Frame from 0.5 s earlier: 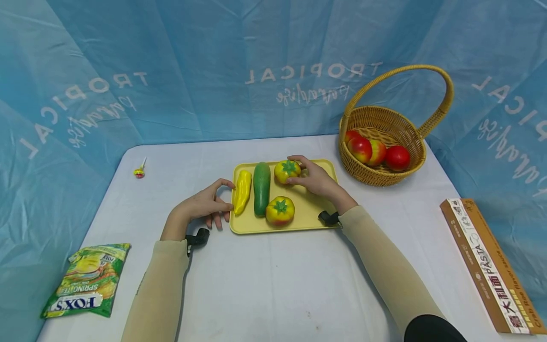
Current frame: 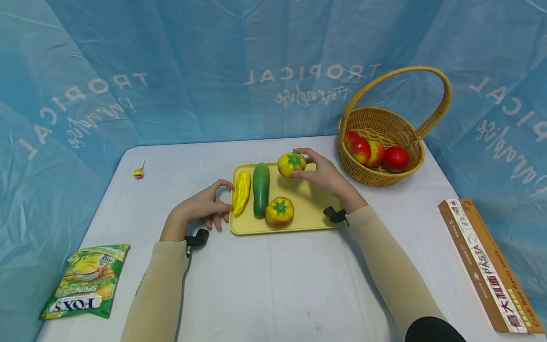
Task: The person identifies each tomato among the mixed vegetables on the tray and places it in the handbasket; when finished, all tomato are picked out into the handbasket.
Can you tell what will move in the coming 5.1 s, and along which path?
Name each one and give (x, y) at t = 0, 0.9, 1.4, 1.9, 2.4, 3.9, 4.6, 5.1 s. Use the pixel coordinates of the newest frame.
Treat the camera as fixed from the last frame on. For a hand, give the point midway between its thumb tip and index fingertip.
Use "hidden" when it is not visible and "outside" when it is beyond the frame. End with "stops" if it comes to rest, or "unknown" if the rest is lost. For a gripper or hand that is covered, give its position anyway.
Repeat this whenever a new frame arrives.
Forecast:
yellow-red tomato with green stem: (291, 164) (354, 128) (385, 128) (396, 131) (395, 134) (376, 130) stops
right hand: (286, 161) (352, 125) (381, 125) (390, 128) (391, 130) (395, 119) (341, 126) (303, 158)

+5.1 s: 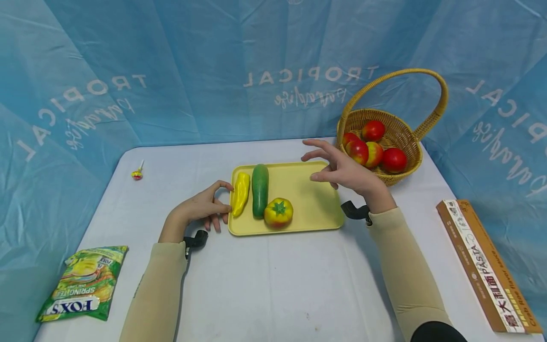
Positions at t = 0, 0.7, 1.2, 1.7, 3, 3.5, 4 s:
yellow-red tomato with green stem: (278, 213) (278, 213) (278, 213) (278, 213) (278, 213) (279, 211) (302, 185)
right hand: (302, 159) (281, 192) (278, 200) (275, 205) (272, 209) (274, 207) (299, 182)

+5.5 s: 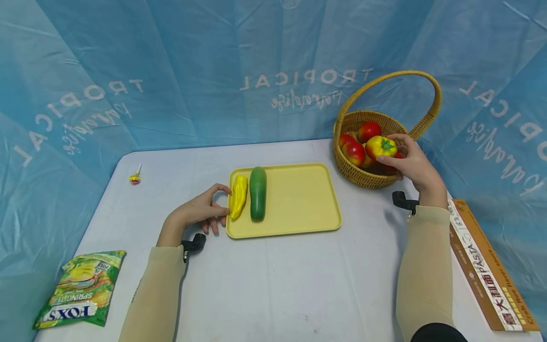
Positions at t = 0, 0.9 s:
yellow-red tomato with green stem: (381, 149) (382, 164)

